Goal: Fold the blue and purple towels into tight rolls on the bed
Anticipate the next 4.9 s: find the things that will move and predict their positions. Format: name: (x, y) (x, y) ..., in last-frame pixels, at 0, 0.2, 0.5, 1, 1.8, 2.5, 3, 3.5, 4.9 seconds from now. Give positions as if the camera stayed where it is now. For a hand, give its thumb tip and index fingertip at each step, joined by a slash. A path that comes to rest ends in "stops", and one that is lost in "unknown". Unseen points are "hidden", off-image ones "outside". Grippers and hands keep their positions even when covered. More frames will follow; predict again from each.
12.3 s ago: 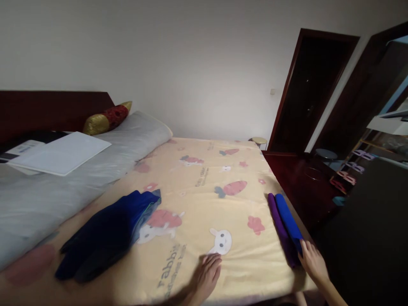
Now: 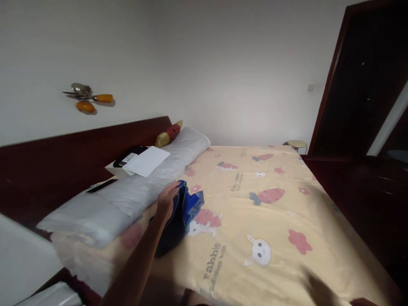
blue towel with green trim: (173, 214) (186, 212) (228, 212) (266, 270) (278, 256) (285, 239) (283, 250) (268, 249) (260, 236)
left hand: (176, 188)/(179, 183) (192, 183)/(195, 176) (230, 193)/(236, 181) (272, 228)/(278, 214) (259, 256)/(257, 241) (227, 219)/(225, 222) (202, 226)/(197, 227) unknown

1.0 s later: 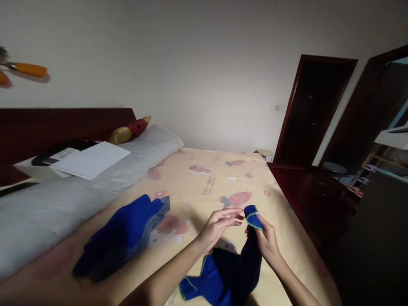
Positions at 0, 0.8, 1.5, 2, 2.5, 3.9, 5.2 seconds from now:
blue towel with green trim: (231, 270) (242, 255) (249, 239) (246, 248) (234, 251) (228, 240) (228, 250)
left hand: (236, 223)/(243, 210) (225, 255)/(224, 242) (196, 223)/(192, 227) (166, 232)/(161, 234) unknown
right hand: (252, 222)/(245, 224) (276, 213)/(273, 218) (326, 196)/(324, 197) (329, 201)/(327, 201) (323, 205)/(324, 208) (294, 276)/(295, 274) (277, 252)/(275, 248)

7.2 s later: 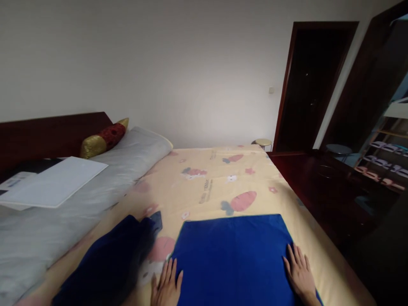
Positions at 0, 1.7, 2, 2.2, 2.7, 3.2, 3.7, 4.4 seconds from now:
left hand: (181, 274)/(180, 258) (193, 229)/(187, 221) (235, 232)/(236, 220) (238, 229)/(236, 218) (236, 270)/(239, 251) (236, 288)/(238, 268) (182, 288)/(173, 274) (195, 261)/(190, 247)
right hand: (281, 260)/(286, 245) (276, 225)/(279, 216) (235, 257)/(234, 241) (231, 282)/(228, 264) (242, 282)/(241, 266) (243, 288)/(243, 267) (283, 279)/(292, 261) (276, 254)/(281, 238)

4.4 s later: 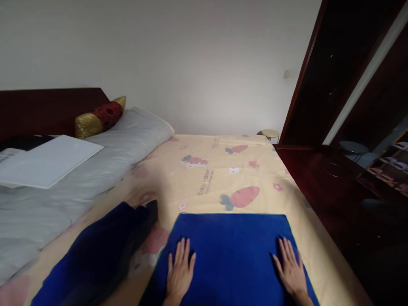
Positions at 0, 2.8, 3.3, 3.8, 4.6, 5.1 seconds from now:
blue towel with green trim: (233, 261) (228, 249) (231, 241) (249, 233) (227, 246) (231, 211)
left hand: (189, 255)/(185, 240) (232, 212)/(232, 213) (229, 199)/(231, 201) (183, 182)/(183, 181) (136, 239)/(139, 230) (135, 238)/(140, 225)

